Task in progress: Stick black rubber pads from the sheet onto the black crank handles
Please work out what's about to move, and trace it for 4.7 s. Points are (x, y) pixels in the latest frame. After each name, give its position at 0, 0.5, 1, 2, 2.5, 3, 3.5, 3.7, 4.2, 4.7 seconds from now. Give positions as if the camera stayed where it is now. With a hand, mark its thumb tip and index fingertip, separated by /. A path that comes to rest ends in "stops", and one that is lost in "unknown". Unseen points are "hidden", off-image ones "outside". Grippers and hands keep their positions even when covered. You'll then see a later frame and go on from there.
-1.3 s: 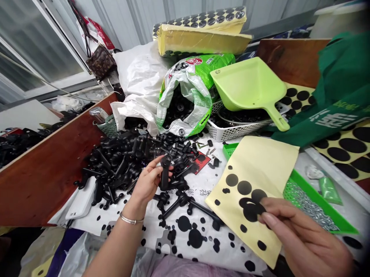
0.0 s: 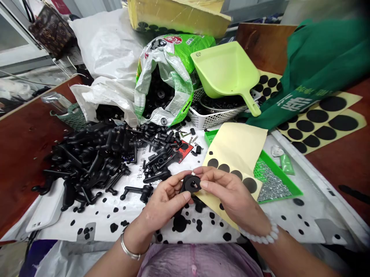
black crank handle: (184, 191) (185, 192) (185, 191) (190, 197) (190, 195) (187, 192) (183, 196) (178, 194) (168, 195) (158, 196)
round black rubber pad: (193, 184) (194, 185) (201, 186) (199, 189) (197, 187) (192, 185) (190, 187) (184, 184) hidden hidden
left hand: (193, 193)/(195, 172) (197, 197)/(198, 174) (195, 195)/(194, 175) (200, 204)/(205, 179) (198, 191)/(200, 177) (195, 191)/(193, 176) (185, 183)/(191, 178) (181, 182)/(182, 173) (168, 200)/(182, 165) (182, 200)/(192, 171)
right hand: (200, 181)/(201, 189) (202, 182)/(202, 188) (209, 183)/(210, 188) (205, 185)/(207, 192) (206, 184)/(207, 191) (202, 180)/(208, 169) (193, 193)/(187, 182) (197, 184)/(188, 179) (194, 203)/(188, 199) (198, 214)/(197, 220)

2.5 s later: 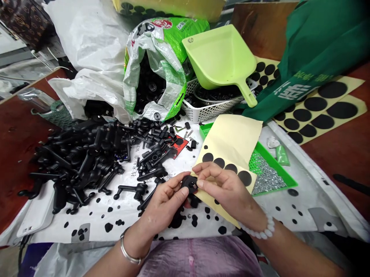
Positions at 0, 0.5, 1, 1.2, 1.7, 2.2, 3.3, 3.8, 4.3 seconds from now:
black crank handle: (184, 192) (181, 189) (177, 193) (172, 191) (162, 193) (151, 194) stops
round black rubber pad: (190, 184) (185, 182) (183, 184) (176, 181) hidden hidden hidden hidden hidden
left hand: (191, 188)/(194, 173) (188, 188)/(187, 172) (178, 180)/(184, 174) (173, 180)/(176, 169) (155, 202)/(174, 163) (171, 200)/(185, 167) (204, 210)/(211, 195) (201, 189)/(191, 164) (219, 206)/(222, 206)
right hand: (199, 181)/(200, 187) (195, 176)/(202, 165) (186, 191)/(180, 179) (190, 180)/(181, 176) (186, 202)/(179, 199) (189, 214)/(188, 221) (232, 189)/(242, 196) (238, 186)/(238, 187) (230, 178)/(226, 174)

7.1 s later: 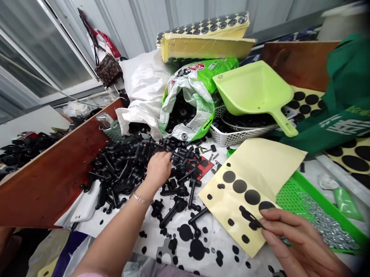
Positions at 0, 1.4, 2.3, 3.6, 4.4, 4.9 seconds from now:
round black rubber pad: (250, 218) (251, 218) (234, 216) (231, 214) (228, 212) (226, 211)
left hand: (174, 162)/(176, 158) (234, 225)/(226, 201) (236, 234)/(232, 201) (236, 232)/(232, 200) (230, 218)/(225, 200) (227, 218)/(224, 198)
right hand: (267, 235)/(264, 229) (262, 213)/(262, 218) (244, 210)/(243, 219) (240, 209)/(240, 215) (235, 210)/(236, 216) (238, 214)/(235, 210)

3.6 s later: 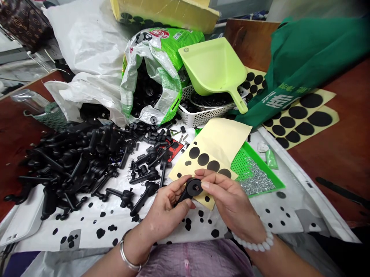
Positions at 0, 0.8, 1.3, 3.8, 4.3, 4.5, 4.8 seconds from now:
black crank handle: (187, 192) (187, 191) (186, 190) (155, 164) stops
left hand: (198, 202)/(196, 175) (194, 191)/(191, 176) (192, 192)/(191, 175) unknown

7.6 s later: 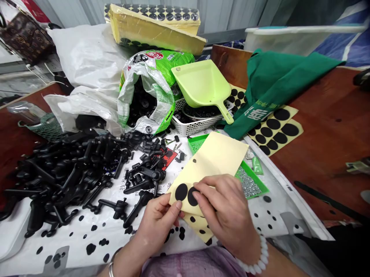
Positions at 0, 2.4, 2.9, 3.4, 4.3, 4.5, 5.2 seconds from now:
black crank handle: hidden (119, 196) (164, 199) (164, 196) (163, 196) (164, 195) (167, 197)
round black rubber pad: (194, 196) hidden (176, 193) (173, 191) stops
left hand: (184, 201)/(185, 211) (116, 190)/(116, 176) (169, 199)/(168, 182) (171, 199)/(170, 179) (166, 195)/(171, 180) stops

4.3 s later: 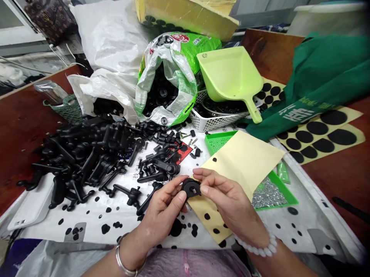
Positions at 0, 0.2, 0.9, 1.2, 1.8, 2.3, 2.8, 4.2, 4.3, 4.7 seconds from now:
yellow sheet of black pads: (238, 175) (238, 175) (238, 175) (238, 175) (238, 175) (238, 175) (238, 175) (238, 175) (238, 175) (234, 186)
black crank handle: (183, 192) (184, 191) (186, 193) (187, 192) (185, 188) (185, 192) (184, 193) (149, 169) (149, 173) (149, 173)
round black rubber pad: (193, 189) (192, 188) (191, 187) (192, 187) (199, 194) (196, 189) (195, 189) hidden hidden hidden
left hand: (187, 191)/(189, 176) (187, 190)/(189, 177) (187, 190)/(189, 178) (190, 194)/(190, 177) (189, 190)/(188, 175) (189, 197)/(191, 178) (190, 198)/(192, 179) (149, 175)/(147, 159) (149, 175)/(148, 160) (195, 195)/(195, 179)
right hand: (199, 185)/(201, 192) (200, 185)/(202, 191) (201, 186)/(202, 190) (203, 184)/(203, 190) (212, 193)/(212, 199) (205, 186)/(205, 192) (205, 186)/(204, 192) (235, 187)/(230, 182) (243, 189)/(239, 182) (251, 199)/(249, 190)

